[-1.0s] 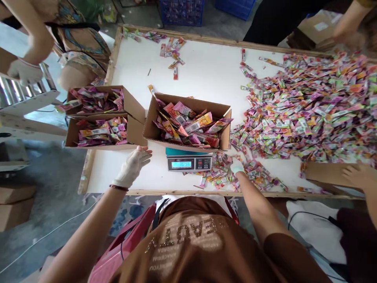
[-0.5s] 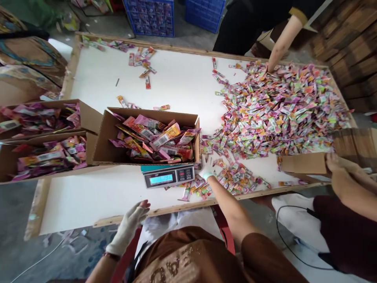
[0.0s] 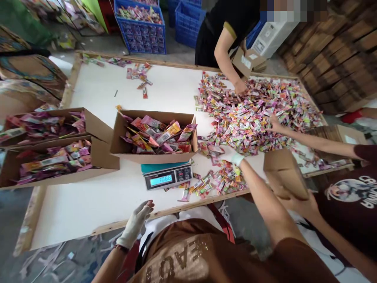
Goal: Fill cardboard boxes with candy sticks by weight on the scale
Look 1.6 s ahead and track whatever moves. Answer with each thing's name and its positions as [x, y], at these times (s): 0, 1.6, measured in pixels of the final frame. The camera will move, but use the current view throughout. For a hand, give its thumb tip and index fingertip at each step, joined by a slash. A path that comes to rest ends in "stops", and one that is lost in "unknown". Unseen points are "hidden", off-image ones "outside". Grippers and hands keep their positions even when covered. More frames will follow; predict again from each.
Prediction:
left hand: [153, 203]/[153, 202] [154, 213]/[155, 213]
right hand: [213, 157]/[215, 154] [227, 171]/[225, 167]

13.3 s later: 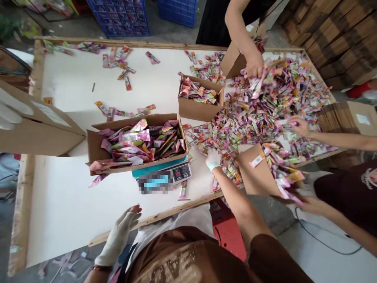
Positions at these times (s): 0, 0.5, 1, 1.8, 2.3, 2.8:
left hand: [136, 209]/[139, 208] [150, 206]/[152, 205] [122, 220]/[131, 213] [69, 199]/[76, 181] [166, 145]/[162, 136] [127, 168]/[129, 158]

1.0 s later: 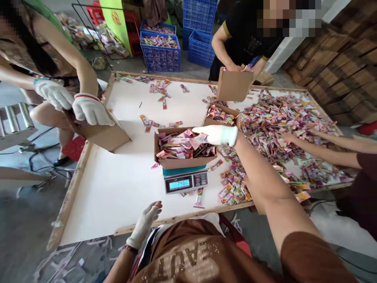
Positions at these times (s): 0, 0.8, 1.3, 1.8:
left hand: [160, 203]/[161, 203] [148, 169]/[146, 162] [205, 146]/[201, 140] [190, 153]/[187, 149]
right hand: [202, 132]/[196, 132] [213, 138]/[214, 138] unknown

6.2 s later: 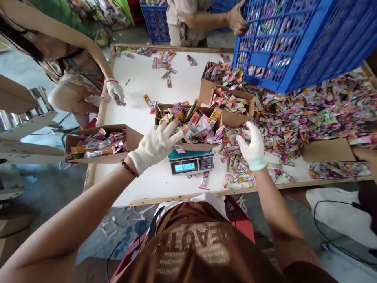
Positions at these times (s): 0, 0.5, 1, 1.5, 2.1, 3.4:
small bunch of candy sticks: hidden [190, 128] [279, 142] hidden hidden hidden
left hand: [173, 143]/[183, 131] [175, 124]/[181, 123] [251, 126]/[264, 112] [162, 124]/[163, 121] [180, 118]/[183, 116] [143, 153]/[143, 154]
right hand: [238, 137]/[240, 122] [187, 122]/[187, 121] [300, 129]/[311, 101] [182, 132]/[187, 123] unknown

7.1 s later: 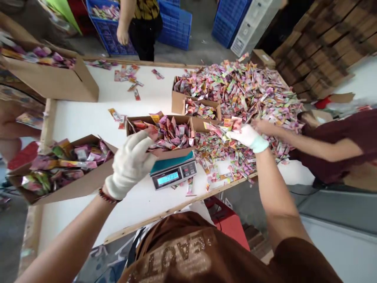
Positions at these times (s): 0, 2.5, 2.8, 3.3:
open cardboard box of candy sticks: [160, 135] [162, 134] [149, 149] [72, 179]
open cardboard box of candy sticks: [201, 113] [201, 113] [204, 111] [215, 102]
left hand: [155, 148]/[156, 137] [182, 148]/[183, 139] [152, 168]/[161, 169] [86, 187]/[90, 186]
right hand: [222, 131]/[220, 128] [214, 158]/[215, 154] [207, 123]/[207, 117] [218, 118]/[222, 119]

